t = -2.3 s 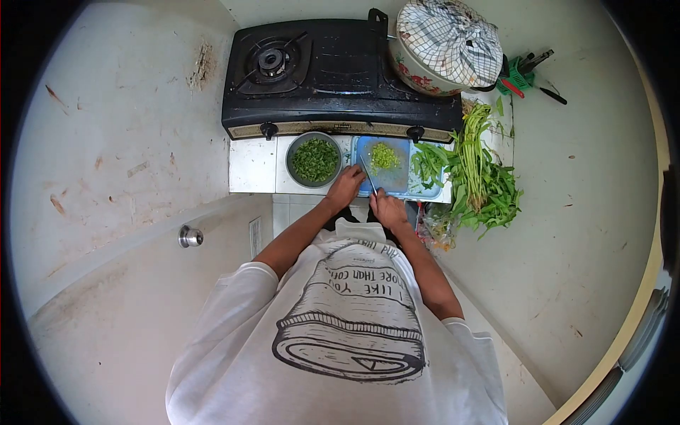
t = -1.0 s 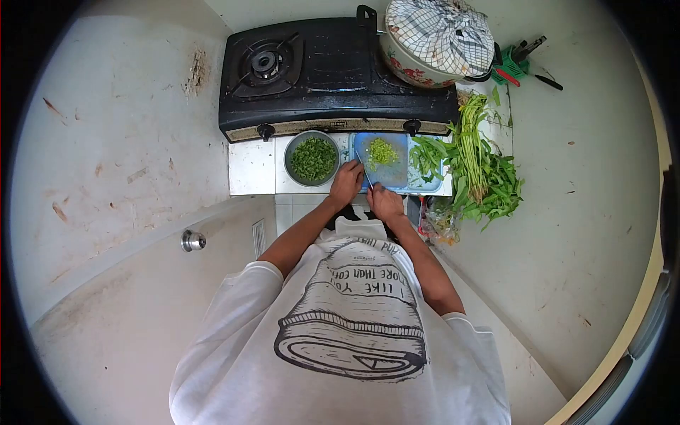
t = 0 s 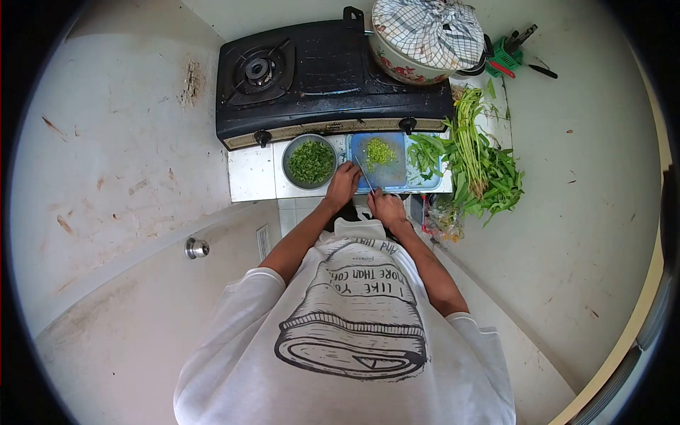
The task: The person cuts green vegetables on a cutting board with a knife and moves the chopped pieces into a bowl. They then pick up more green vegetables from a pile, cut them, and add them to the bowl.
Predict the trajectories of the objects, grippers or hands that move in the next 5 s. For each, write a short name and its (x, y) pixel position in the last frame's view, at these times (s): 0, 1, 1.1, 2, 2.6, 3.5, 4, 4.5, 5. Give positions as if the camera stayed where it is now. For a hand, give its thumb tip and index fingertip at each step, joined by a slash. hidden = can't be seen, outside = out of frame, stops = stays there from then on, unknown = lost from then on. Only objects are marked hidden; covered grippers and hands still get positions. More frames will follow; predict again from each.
right hand: (369, 196)/(379, 197) (367, 195)/(377, 195) (366, 192)/(376, 193) (366, 194)/(377, 196) (367, 193)/(378, 195) (368, 194)/(379, 196) (361, 184)/(371, 186) (367, 193)/(377, 194) (366, 195)/(376, 197)

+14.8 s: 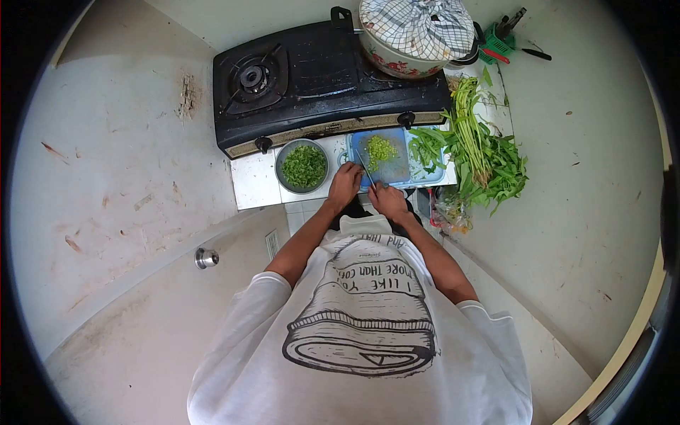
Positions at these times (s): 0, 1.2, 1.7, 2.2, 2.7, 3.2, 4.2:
kitchen knife with red handle: (370, 177) (370, 176) (372, 179) (384, 161) (396, 176) (397, 180) (397, 163)
left hand: (359, 174)/(361, 171) (356, 172)/(356, 161) (347, 168)/(348, 160) (364, 174)/(371, 151) (366, 169)/(376, 147) (364, 171)/(363, 148) (371, 181)/(380, 159)
right hand: (369, 189)/(379, 190) (369, 187)/(378, 188) (375, 191)/(384, 190) (389, 174)/(398, 170) (401, 187)/(409, 182) (409, 186)/(414, 181) (409, 176)/(411, 164)

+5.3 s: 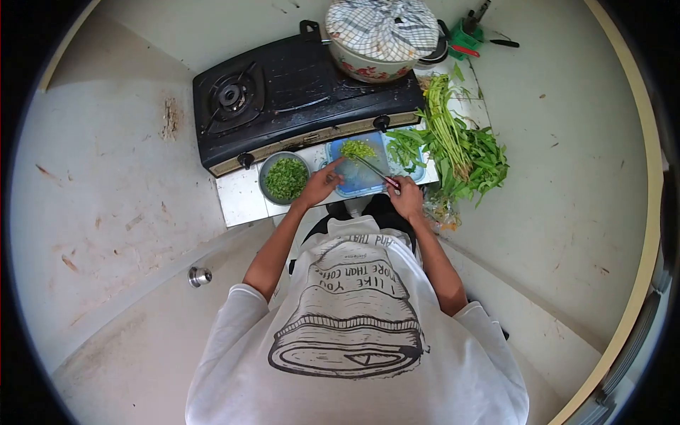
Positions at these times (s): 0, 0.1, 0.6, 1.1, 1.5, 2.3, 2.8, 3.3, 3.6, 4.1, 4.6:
kitchen knife with red handle: (382, 175) (388, 179) (426, 187) (441, 194) (436, 186) (434, 185) (435, 185) (447, 170) (445, 155) stops
small bunch of green leaves: hidden hidden hidden hidden (405, 151) (401, 158) (402, 155) (404, 142) (425, 162) (424, 171) (425, 171)
left hand: (340, 179)/(344, 158) (340, 176)/(344, 160) (388, 165)/(393, 157) (402, 158)/(399, 150) (404, 161)/(404, 150) (393, 167)/(397, 158) (397, 166)/(398, 153) (400, 156)/(395, 144) (427, 173)/(418, 158) (385, 148)/(388, 142) (389, 152)/(390, 145)
right hand: (389, 186)/(394, 180) (393, 189)/(398, 186) (427, 198)/(430, 198) (442, 206)/(443, 206) (440, 199)/(441, 199) (436, 196)/(438, 195) (438, 197)/(438, 197) (444, 183)/(443, 186) (433, 174)/(438, 176) (429, 180)/(435, 179) (430, 179)/(435, 179)

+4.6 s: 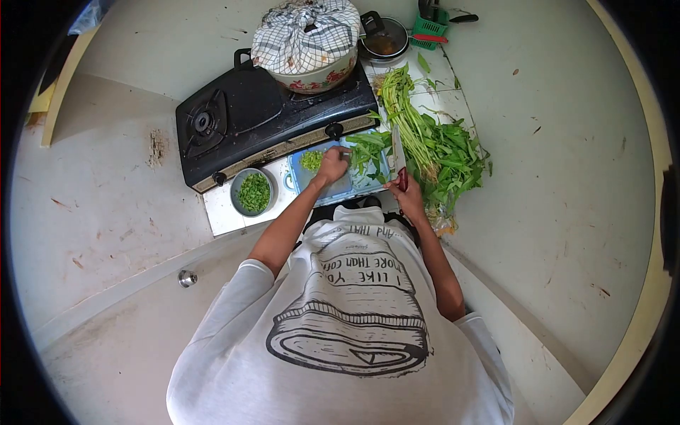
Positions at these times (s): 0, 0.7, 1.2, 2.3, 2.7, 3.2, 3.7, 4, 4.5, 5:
kitchen knife with red handle: (401, 161) (396, 150) (386, 142) (361, 154) (340, 153) (312, 139) (278, 155) (279, 163) (293, 152) (297, 164)
small bunch of green leaves: (380, 176) (376, 166) (372, 159) (355, 171) (336, 164) (298, 152) (265, 186) (261, 191) (288, 185) (293, 202)
left hand: (345, 159)/(348, 152) (344, 160)/(347, 153) (366, 164)/(368, 153) (352, 176)/(356, 166) (338, 178)/(337, 170) (279, 174)/(275, 163) (268, 187)/(265, 176) (260, 188)/(263, 185) (288, 169)/(298, 172) (302, 185)/(310, 190)
right hand: (386, 185)/(393, 183) (382, 174)/(389, 170) (375, 166)/(383, 160) (360, 176)/(362, 170) (341, 175)/(341, 173) (309, 162)/(312, 160) (274, 177)/(277, 174) (274, 185)/(277, 181) (299, 172)/(300, 168) (307, 182)/(307, 176)

